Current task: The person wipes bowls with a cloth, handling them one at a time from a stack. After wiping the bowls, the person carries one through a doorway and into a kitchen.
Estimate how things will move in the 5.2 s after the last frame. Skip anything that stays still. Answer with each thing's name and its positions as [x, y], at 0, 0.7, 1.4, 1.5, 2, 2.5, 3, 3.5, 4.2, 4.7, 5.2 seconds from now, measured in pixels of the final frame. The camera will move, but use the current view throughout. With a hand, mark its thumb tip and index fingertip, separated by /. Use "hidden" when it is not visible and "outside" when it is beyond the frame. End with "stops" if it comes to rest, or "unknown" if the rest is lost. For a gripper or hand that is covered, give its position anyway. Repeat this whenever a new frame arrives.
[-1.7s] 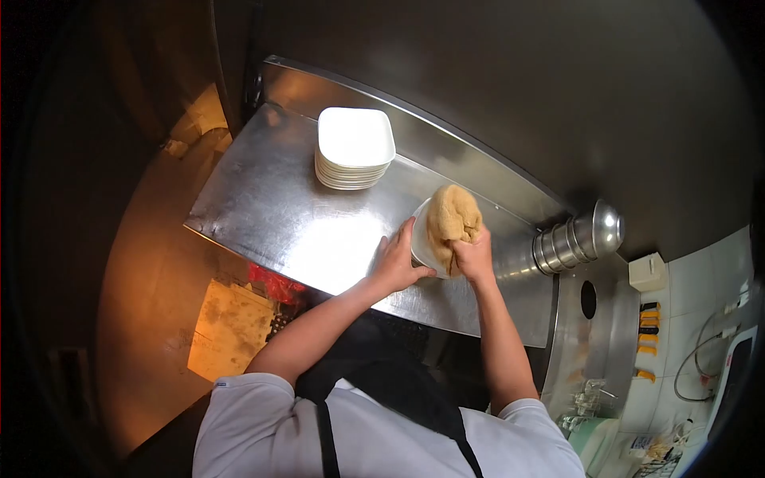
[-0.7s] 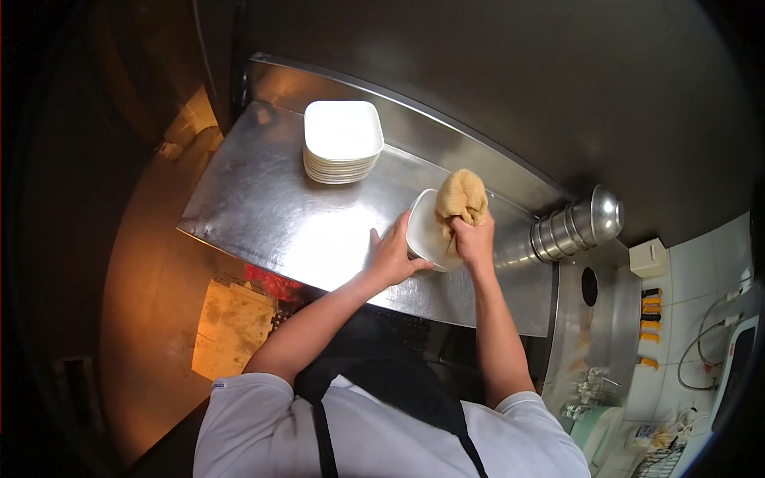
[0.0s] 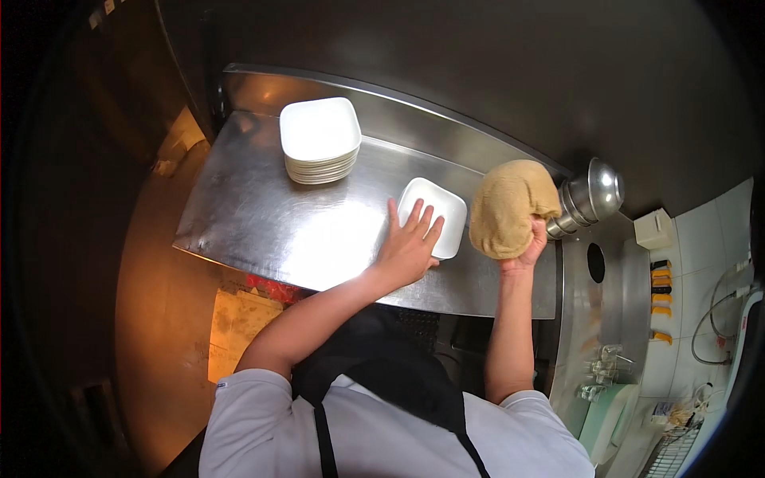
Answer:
tan cloth: [512, 208] [507, 225] [487, 226] [477, 236] [476, 209] [508, 213] [481, 237] [542, 222] [527, 235] [496, 212] [419, 205]
white square bowl: [433, 217] [477, 219] [449, 201] [455, 195] [459, 197] [464, 199] [451, 177] [469, 216] [320, 119] [325, 125] [325, 125]
left hand: [438, 260]/[442, 220] [474, 264]/[479, 257] [450, 253]/[455, 245] [447, 261]/[449, 256] [435, 275]/[438, 266] [443, 248]/[455, 211] [444, 226]/[448, 188] [429, 244]/[443, 202] [321, 154]/[328, 145] [385, 209]/[380, 165] [419, 253]/[399, 196]
right hand: [528, 219]/[518, 194] [477, 247]/[506, 225] [467, 240]/[484, 218] [469, 247]/[490, 225] [472, 231]/[496, 204] [499, 215]/[487, 199] [445, 251]/[489, 229] [533, 236]/[512, 197] [535, 241]/[531, 226] [475, 233]/[497, 208] [414, 229]/[417, 211]

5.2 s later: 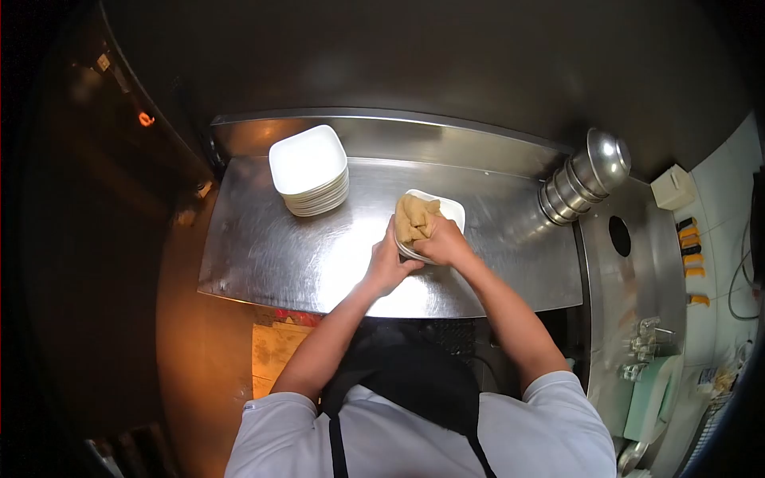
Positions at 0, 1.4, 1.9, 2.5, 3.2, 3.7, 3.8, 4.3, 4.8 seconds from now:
tan cloth: [415, 217] [416, 220] [420, 215] [448, 191] [510, 224] [518, 251] [515, 250] stops
left hand: [424, 264]/[393, 212] [430, 258]/[398, 211] [429, 257]/[401, 209] [428, 263]/[398, 215] [444, 266]/[442, 244] [451, 267]/[449, 255] [453, 266]/[451, 255] [448, 266]/[446, 261] [435, 255]/[438, 249]
right hand: [413, 241]/[415, 223] [420, 242]/[419, 226] [418, 237]/[420, 218] [438, 222]/[440, 203] [520, 234]/[512, 212] [518, 262]/[518, 244] [514, 260]/[515, 242] stops

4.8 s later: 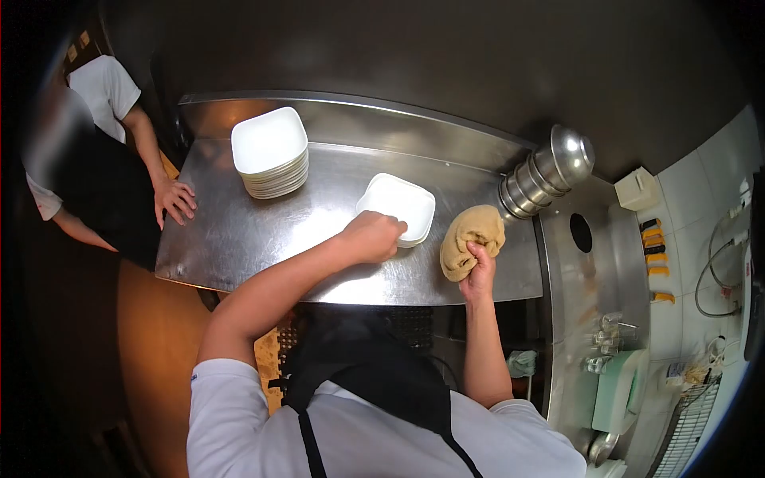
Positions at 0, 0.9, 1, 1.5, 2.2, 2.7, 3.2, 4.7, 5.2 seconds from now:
tan cloth: [471, 239] [453, 198] [413, 219] [426, 210] [459, 174] [431, 196] [389, 229] [383, 198] [403, 192]
white square bowl: [398, 208] [403, 201] [405, 174] [384, 183] [391, 196] [365, 160] [323, 128] [267, 137] [267, 137]
white square bowl: hidden [378, 195] [378, 195] [378, 195] [378, 195] [378, 195] [378, 195] [410, 203] [384, 213]
left hand: [393, 240]/[396, 233] [416, 242]/[420, 230] [407, 243]/[409, 229] [390, 229]/[397, 222] [371, 223]/[389, 187] [382, 202]/[376, 175] [347, 161]/[329, 128] [400, 246]/[363, 193] [397, 249]/[361, 200]
right hand: [469, 244]/[473, 227] [429, 220]/[438, 203] [393, 244]/[414, 210] [396, 236]/[423, 205] [459, 179]/[438, 168] [384, 221]/[429, 190] [387, 228]/[390, 208] [380, 218]/[385, 207] [389, 214]/[395, 198]

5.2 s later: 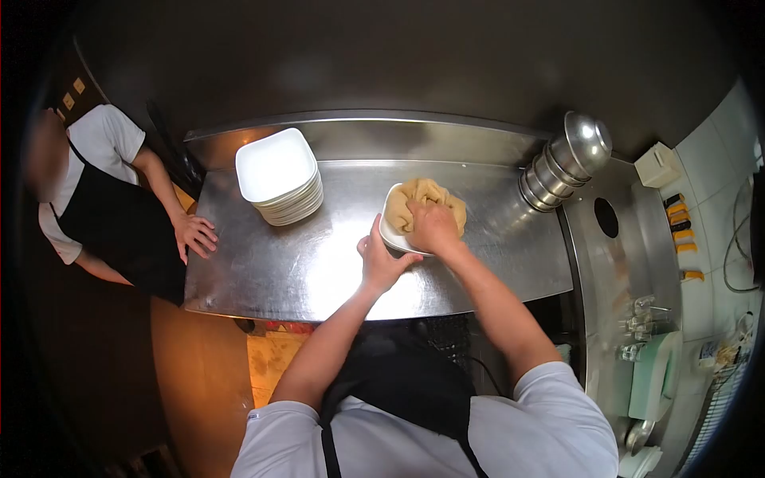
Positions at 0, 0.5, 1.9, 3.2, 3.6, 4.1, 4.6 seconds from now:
tan cloth: [421, 203] [424, 176] [502, 210] [427, 215] [445, 205] [469, 182] [461, 183]
white square bowl: [404, 225] [413, 220] [422, 215] hidden hidden [431, 226] [405, 198]
left hand: [421, 261]/[379, 216] [420, 255]/[375, 217] [416, 258]/[410, 235] [435, 253]/[435, 241] [439, 265]/[436, 258] [399, 239]/[404, 207] [380, 220]/[384, 189]
right hand: [409, 226]/[414, 210] [418, 203]/[419, 184] [524, 208]/[508, 190] [420, 240]/[429, 203] [437, 237]/[448, 190] [462, 190]/[459, 171] [434, 206]/[451, 175]

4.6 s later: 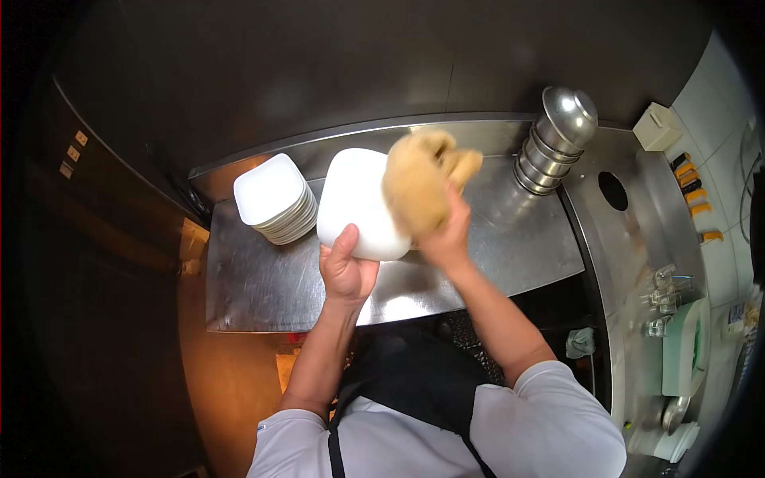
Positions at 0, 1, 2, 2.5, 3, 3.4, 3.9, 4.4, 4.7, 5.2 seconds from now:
tan cloth: [424, 180] [459, 169] [442, 237] [452, 241] [523, 292] [571, 345] [567, 334] [532, 310] [498, 246] [397, 222]
white square bowl: [362, 204] [392, 223] [266, 184] stops
white square bowl: hidden hidden [406, 220] [406, 220] [406, 220] [406, 220] [406, 220] [406, 220] [406, 220] [401, 241]
left hand: [349, 228]/[352, 198] [364, 238]/[364, 210] [279, 213]/[276, 209] [296, 221]/[286, 198] [371, 214]/[355, 199] [391, 208]/[378, 195] [386, 220]/[381, 205] [379, 246]/[379, 232] [404, 273]/[371, 230] [408, 263]/[370, 233]
right hand: [401, 207]/[414, 174] [451, 189]/[439, 168] [429, 253]/[441, 223] [437, 263]/[457, 227] [503, 312]/[537, 279] [552, 354]/[580, 333] [547, 345]/[574, 325] [514, 325]/[542, 298] [476, 265]/[506, 229] [391, 246]/[386, 220]

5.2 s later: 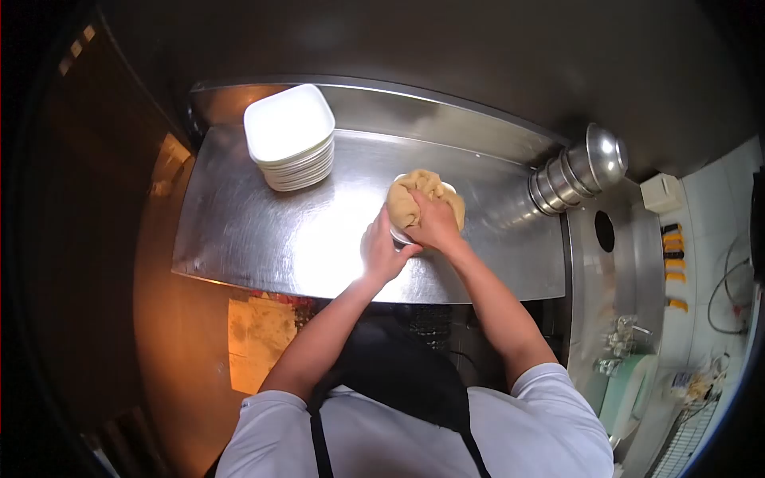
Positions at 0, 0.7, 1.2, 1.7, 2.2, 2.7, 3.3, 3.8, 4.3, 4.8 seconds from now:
tan cloth: [418, 201] [407, 206] [427, 209] [444, 178] [451, 197] [531, 238] [502, 254] [497, 253] [503, 247] [520, 195]
white square bowl: [411, 220] [431, 199] [418, 197] [424, 209] [413, 204] [426, 201] [420, 206] [423, 210] [427, 213] [461, 216]
left hand: [418, 246]/[387, 204] [420, 246]/[386, 206] [417, 243]/[384, 200] [421, 244]/[389, 203] [419, 242]/[390, 205] [434, 242]/[430, 236] [418, 243]/[414, 239] [420, 248]/[419, 233] [421, 245]/[426, 232] [469, 261]/[473, 247]
right hand: [405, 224]/[406, 195] [404, 228]/[407, 208] [422, 224]/[424, 201] [426, 199]/[430, 174] [460, 205]/[448, 183] [543, 246]/[535, 224] [505, 257]/[503, 241] [497, 255]/[497, 240] [497, 253]/[502, 235] [497, 207]/[509, 189]

